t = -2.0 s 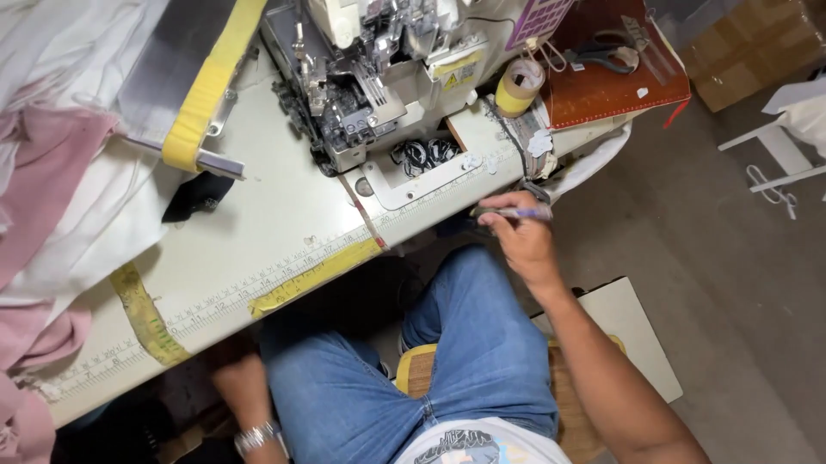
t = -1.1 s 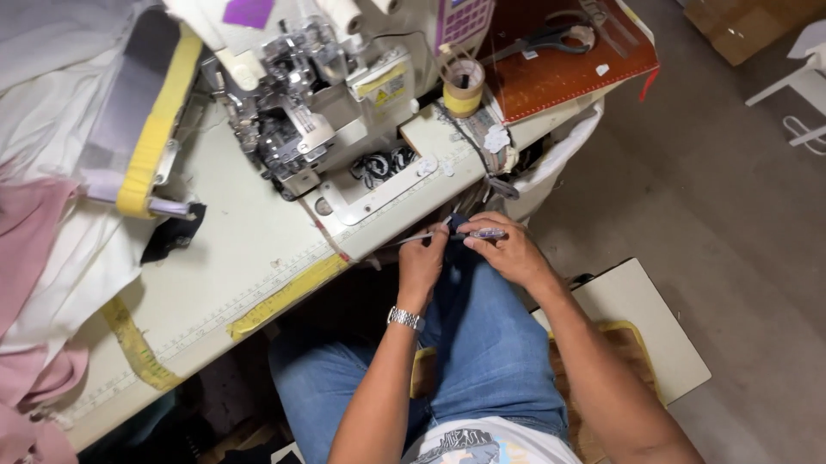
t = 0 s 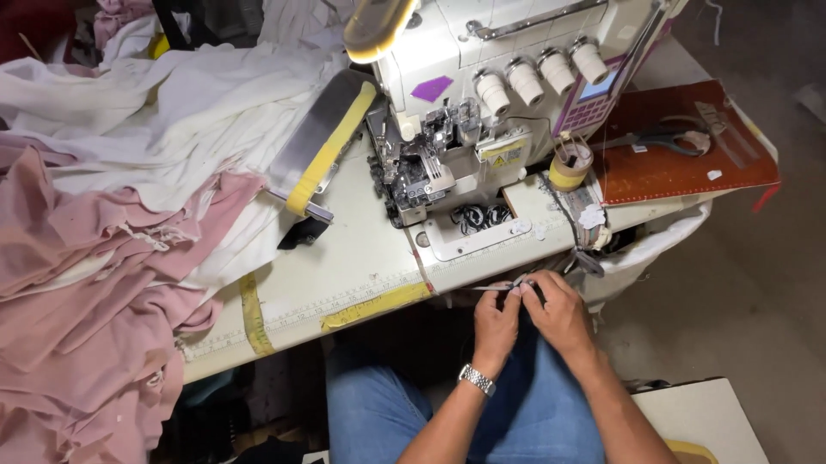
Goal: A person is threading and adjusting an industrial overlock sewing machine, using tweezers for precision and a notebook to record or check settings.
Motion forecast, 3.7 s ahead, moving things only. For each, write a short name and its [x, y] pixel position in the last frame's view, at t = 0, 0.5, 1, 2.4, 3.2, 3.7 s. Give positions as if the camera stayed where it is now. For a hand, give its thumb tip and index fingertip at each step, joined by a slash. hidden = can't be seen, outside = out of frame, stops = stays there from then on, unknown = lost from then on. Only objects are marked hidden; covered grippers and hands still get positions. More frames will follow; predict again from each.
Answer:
blue thread snips: hidden hidden hidden [451, 204] [442, 180] [514, 235]
left hand: [514, 288]/[514, 288] [485, 316]/[494, 304] [379, 182]/[375, 152] [408, 150]/[408, 158] [413, 152]/[409, 161] [402, 145]/[410, 150]
right hand: [524, 287]/[525, 281] [549, 297]/[558, 269] [716, 138]/[691, 129] [442, 214]/[450, 192] [442, 185]/[449, 175] [510, 247]/[508, 223]

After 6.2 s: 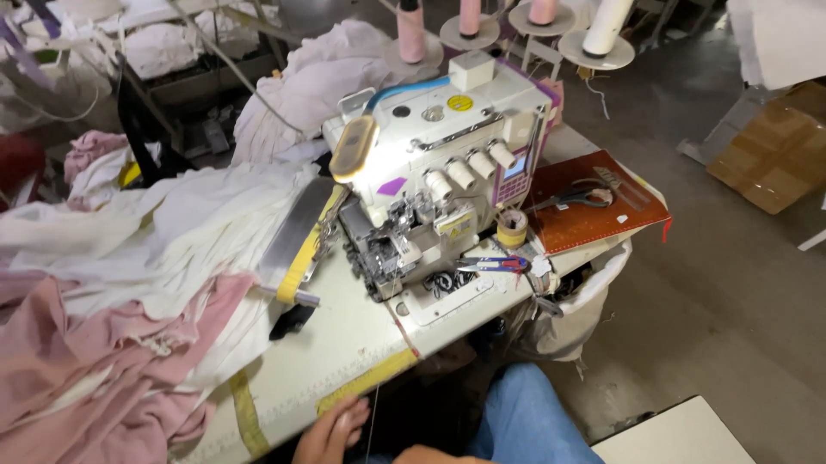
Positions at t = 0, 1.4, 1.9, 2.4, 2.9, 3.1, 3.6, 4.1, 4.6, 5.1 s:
blue thread snips: [497, 264] [497, 264] [477, 269] [433, 287] [412, 296] [451, 275] [494, 264] stops
metal tweezers: hidden hidden hidden hidden hidden hidden hidden [564, 213] [443, 307] [412, 247]
white sewing thread: [373, 415] [410, 412] [465, 374] [466, 387] [448, 396] hidden hidden hidden hidden hidden
left hand: [348, 417]/[360, 398] [352, 277]/[362, 288] [492, 451]/[501, 446] outside outside outside [450, 463]/[453, 458] [411, 398]/[415, 382] [377, 238]/[390, 228] [378, 243]/[395, 232]
right hand: [393, 426]/[367, 428] outside [497, 277]/[493, 267] [456, 297]/[438, 282] [418, 300]/[415, 289] [457, 285]/[450, 265] [526, 225]/[524, 222] [570, 215]/[549, 201] [437, 322]/[428, 300] [410, 260]/[420, 254]

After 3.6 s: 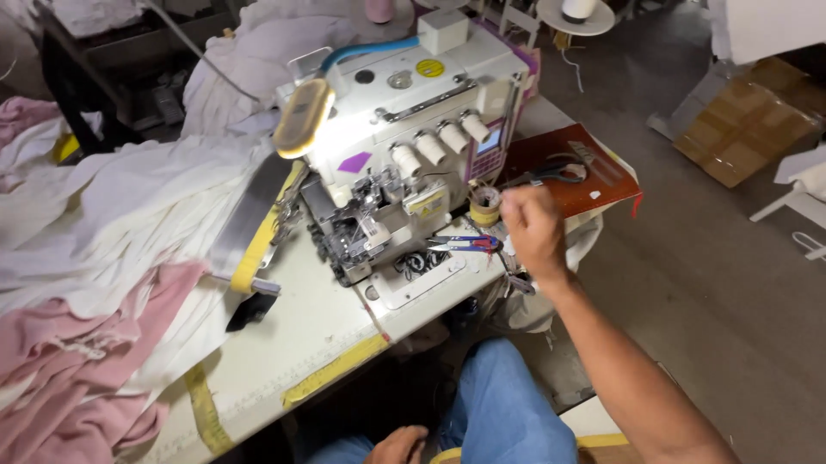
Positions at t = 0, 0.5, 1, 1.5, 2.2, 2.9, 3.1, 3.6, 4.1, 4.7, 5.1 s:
metal tweezers: hidden [544, 190] [417, 292] [383, 227] [374, 217] [379, 225] [404, 232] [407, 219] [408, 241] [418, 251] [417, 257]
left hand: [426, 443]/[429, 437] [385, 386]/[389, 369] [345, 217]/[359, 207] [347, 223]/[365, 211] [350, 222]/[365, 210] [359, 205]/[354, 210] [352, 212]/[350, 217] [387, 275]/[389, 279] [351, 226]/[357, 218] [361, 201]/[358, 202] [345, 207]/[348, 211]
right hand: [504, 202]/[501, 199] [550, 192]/[528, 177] [411, 308]/[400, 285] [381, 242]/[392, 234] [375, 230]/[383, 224] [386, 236]/[390, 234] [410, 245]/[414, 244] [393, 236]/[390, 222] [395, 253]/[384, 252] [406, 263]/[396, 262] [404, 266]/[395, 265]

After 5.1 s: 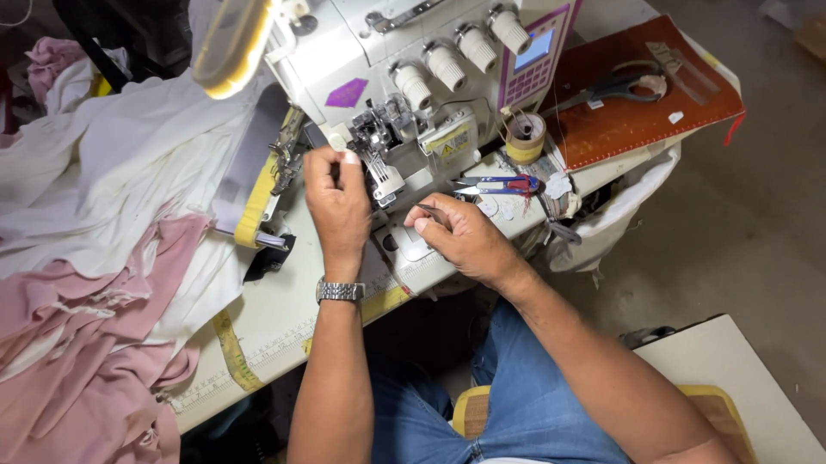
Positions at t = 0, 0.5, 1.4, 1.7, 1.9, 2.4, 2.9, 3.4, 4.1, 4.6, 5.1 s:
metal tweezers: [432, 213] [420, 240] [444, 220] [430, 178] [447, 175] [414, 187] [391, 162] [404, 146] [436, 247] [467, 321] [492, 382]
white sewing thread: [387, 201] [387, 215] [418, 224] [408, 197] [381, 176] [373, 134] [368, 141] [383, 154] [396, 239] [429, 270] [402, 230]
left hand: [345, 155]/[349, 159] [371, 165]/[375, 171] [407, 217]/[411, 216] [435, 225]/[437, 221] [377, 193]/[382, 185] [362, 140]/[363, 134] [356, 150]/[361, 151] [380, 196]/[384, 200] [407, 359]/[414, 366] [466, 395]/[468, 400] [400, 261]/[413, 257]
right hand: [417, 224]/[407, 223] [410, 246]/[399, 250] [440, 231]/[426, 223] [414, 187]/[405, 178] [434, 186]/[431, 170] [420, 201]/[418, 177] [392, 170]/[397, 169] [387, 164]/[396, 147] [413, 262]/[406, 260] [449, 326]/[460, 340] [483, 383]/[489, 389]

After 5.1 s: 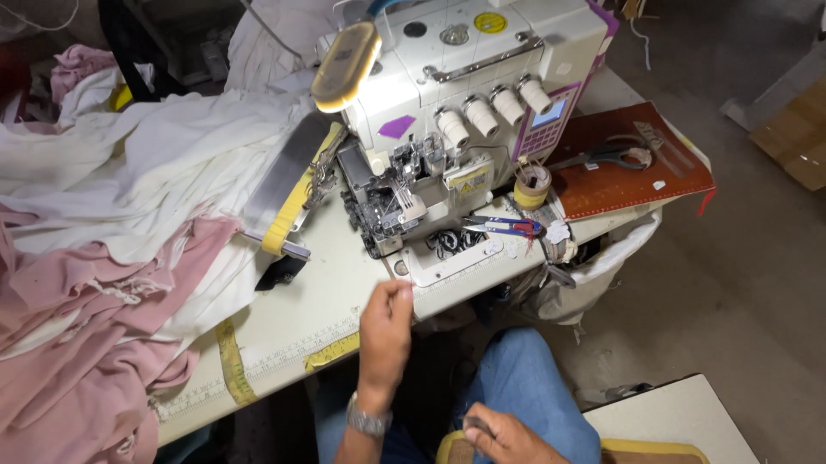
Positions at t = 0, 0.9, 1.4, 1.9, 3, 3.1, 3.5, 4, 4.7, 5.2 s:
blue thread snips: [506, 227] [506, 227] [506, 227] [506, 227] [506, 227] [506, 227] [485, 227] [467, 321] [427, 287] [483, 227]
metal tweezers: [478, 424] [449, 399] [463, 378] [445, 293] [486, 216] [502, 216] hidden hidden hidden hidden
white sewing thread: [405, 264] [409, 289] [413, 276] [415, 247] [379, 215] [385, 221] [413, 347] [413, 347] [402, 262] [402, 194]
left hand: [406, 292]/[417, 289] [402, 329]/[415, 311] [413, 321]/[426, 312] unknown
right hand: [469, 424]/[475, 432] [458, 384]/[440, 385] [471, 373]/[448, 366] [435, 297]/[421, 291] [486, 225]/[483, 205] [523, 221]/[518, 208] [497, 235]/[501, 221] [451, 309]/[446, 295] [430, 291]/[429, 290] [491, 229]/[495, 226]

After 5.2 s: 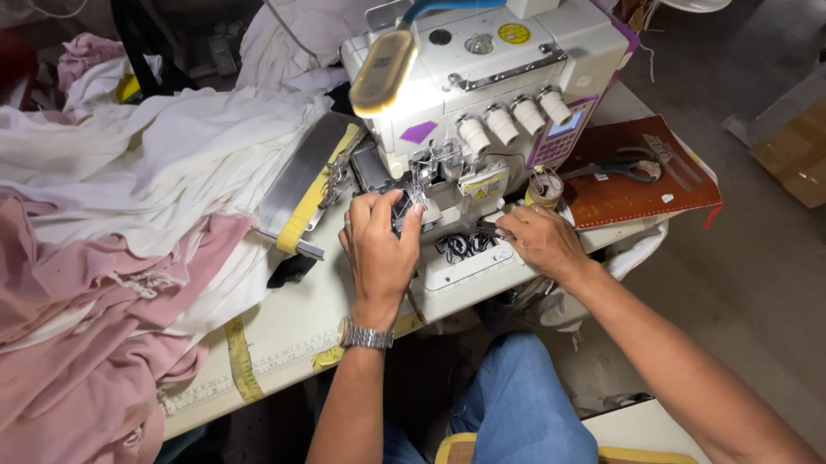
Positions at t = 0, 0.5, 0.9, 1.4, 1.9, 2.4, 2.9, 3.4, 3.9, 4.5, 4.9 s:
blue thread snips: [496, 231] [499, 228] [518, 236] stops
metal tweezers: hidden hidden hidden hidden [500, 226] [452, 278] [425, 259] [419, 260] [416, 257] [416, 270] [412, 260]
white sewing thread: [417, 196] [404, 198] [415, 208] [430, 226] [406, 205] [409, 211] [413, 219] [413, 225] [412, 226] [406, 223] [403, 211]
left hand: [416, 211]/[400, 196] [408, 221]/[412, 223] [416, 257]/[420, 244] [402, 203]/[408, 207] [414, 249]/[421, 250] [397, 246]/[403, 239] [394, 244]/[403, 240] [395, 244]/[405, 242] [397, 246]/[408, 243] [373, 244]/[384, 241] [360, 239]/[369, 234]
right hand: [502, 233]/[506, 231] [500, 230]/[496, 226] [424, 230]/[428, 238] [447, 257]/[445, 261] [504, 251]/[504, 239] [455, 288]/[439, 259] [433, 272]/[418, 236] [419, 267]/[415, 259] [414, 262]/[411, 255] [411, 284]/[399, 250] [386, 257]/[388, 239]

